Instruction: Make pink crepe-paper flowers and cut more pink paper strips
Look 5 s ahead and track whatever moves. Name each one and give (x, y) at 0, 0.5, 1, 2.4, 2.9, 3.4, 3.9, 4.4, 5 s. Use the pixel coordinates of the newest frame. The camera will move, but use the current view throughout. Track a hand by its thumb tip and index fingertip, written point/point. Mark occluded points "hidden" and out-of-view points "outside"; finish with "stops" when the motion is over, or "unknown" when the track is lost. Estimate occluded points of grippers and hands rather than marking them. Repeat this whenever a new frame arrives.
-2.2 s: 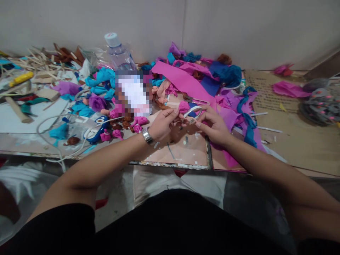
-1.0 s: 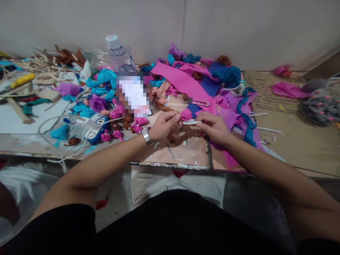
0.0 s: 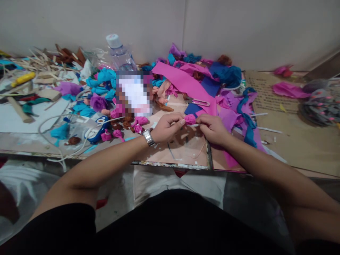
pink crepe-paper flower: (190, 119) (183, 109) (194, 123) (195, 127) (195, 127) (195, 129) (195, 130) (196, 131) (192, 122)
thin white tape roll: (192, 125) (190, 119) (192, 112) (191, 122) (190, 121) (189, 121) (191, 124) (190, 122) (183, 112)
left hand: (187, 120)/(184, 130) (180, 110)/(180, 120) (190, 126)/(188, 131) (190, 129)/(189, 136) (191, 129)/(189, 136) (191, 130)/(190, 136) (191, 132)/(189, 137) (191, 133)/(187, 138) (189, 124)/(186, 130)
right hand: (201, 127)/(197, 129) (199, 124)/(193, 123) (200, 117)/(199, 109) (195, 123)/(189, 119) (194, 125)/(193, 123) (197, 123)/(191, 123) (194, 123)/(190, 123) (194, 123)/(193, 122) (204, 114)/(199, 109)

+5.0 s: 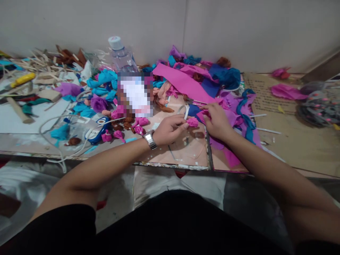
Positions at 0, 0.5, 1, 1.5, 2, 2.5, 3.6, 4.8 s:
pink crepe-paper flower: (192, 123) (193, 123) (195, 127) (195, 128) (196, 134) stops
thin white tape roll: (183, 113) (182, 112) (184, 114) (185, 115) (188, 118) stops
small pink thread snips: (199, 103) (201, 104) (201, 110) (203, 107) (199, 117) (199, 120) (202, 115) (200, 118)
left hand: (190, 125)/(186, 131) (190, 126)/(189, 130) (191, 129)/(190, 134) (190, 131)/(191, 135) (192, 137)/(193, 140) stops
right hand: (204, 115)/(199, 110) (204, 116)/(203, 107) (202, 114)/(203, 108) (205, 111)/(199, 109) (206, 114)/(195, 115) (202, 119)/(194, 117) (203, 116)/(199, 112) (201, 119)/(197, 117)

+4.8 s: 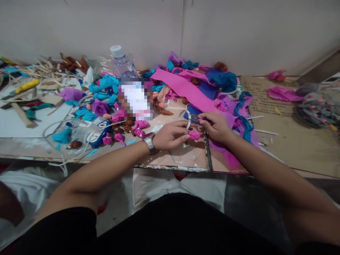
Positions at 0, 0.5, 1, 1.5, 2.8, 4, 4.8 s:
pink crepe-paper flower: (194, 135) (193, 131) (194, 133) (193, 133) (194, 136) (194, 136) (196, 145)
thin white tape roll: (185, 120) (184, 118) (185, 119) (184, 119) (186, 122) (186, 120) (190, 128)
small pink thread snips: (198, 120) (197, 120) (200, 119) (200, 120) (199, 122) (207, 114) (205, 118)
left hand: (190, 138)/(190, 142) (190, 134)/(188, 139) (190, 136)/(190, 142) (191, 136)/(191, 140) (191, 140)/(189, 142) (191, 139)/(189, 143) (193, 148)/(189, 148)
right hand: (199, 122)/(195, 119) (201, 124)/(197, 120) (200, 122)/(200, 115) (200, 119)/(198, 119) (196, 123)/(198, 129) (196, 123)/(209, 124) (191, 128)/(205, 127)

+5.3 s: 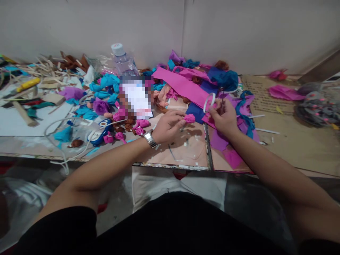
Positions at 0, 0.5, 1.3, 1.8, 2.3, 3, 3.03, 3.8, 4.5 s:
pink crepe-paper flower: (190, 118) (185, 112) (186, 113) (187, 114) (193, 128) (195, 130) stops
thin white tape roll: (209, 103) (203, 101) (185, 116) stops
left hand: (186, 121)/(188, 125) (184, 114)/(184, 119) (185, 115)/(185, 122) (187, 117)/(185, 124) (191, 129)/(187, 136) (192, 134)/(188, 137) (192, 134)/(188, 137) (192, 132)/(190, 135) (193, 133)/(191, 136)
right hand: (209, 107)/(213, 108) (201, 117)/(201, 105) (190, 134)/(185, 129) (195, 124)/(191, 114) (190, 137)/(187, 124) (190, 137)/(190, 130) (190, 137)/(190, 129) (191, 136)/(189, 126) (191, 135)/(191, 130)

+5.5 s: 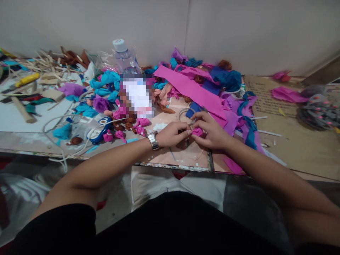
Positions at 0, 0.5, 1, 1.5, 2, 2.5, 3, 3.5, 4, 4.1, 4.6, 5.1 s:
pink crepe-paper flower: (197, 132) (197, 129) (197, 130) (196, 128) (195, 130) (196, 129) (195, 129) (195, 129) (195, 124) (195, 123) (193, 120) (193, 128)
left hand: (194, 132)/(188, 138) (193, 131)/(190, 133) (194, 130)/(189, 136) (193, 129)/(189, 133) (193, 131)/(186, 138) (194, 130)/(190, 136) (195, 129)/(187, 137) (195, 129)/(189, 135) (193, 128)/(189, 133) (193, 127)/(189, 132) (194, 124)/(191, 128) (195, 128)/(192, 133)
right hand: (192, 136)/(193, 132) (191, 135)/(192, 129) (192, 136)/(192, 129) (192, 134)/(191, 127) (191, 136)/(190, 129) (192, 135)/(190, 127) (190, 136)/(191, 128) (191, 136)/(190, 127) (198, 127)/(197, 115) (202, 125)/(199, 115) (198, 128)/(196, 122) (193, 130)/(190, 122)

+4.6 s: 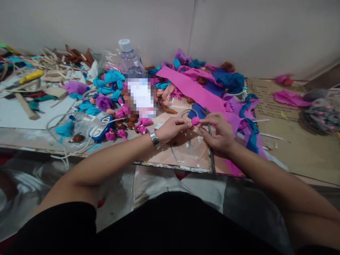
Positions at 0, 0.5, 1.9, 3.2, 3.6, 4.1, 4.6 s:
pink crepe-paper flower: (195, 121) (195, 128) (196, 129) (199, 128) stops
left hand: (196, 125)/(193, 129) (197, 129)/(193, 134) (197, 129)/(193, 136) (194, 130)/(191, 135) (193, 130)/(190, 136) (195, 133)/(191, 136) (196, 133)/(191, 136)
right hand: (200, 130)/(198, 123) (195, 131)/(192, 123) (195, 131)/(189, 121) (196, 131)/(192, 126) (195, 130)/(193, 127) stops

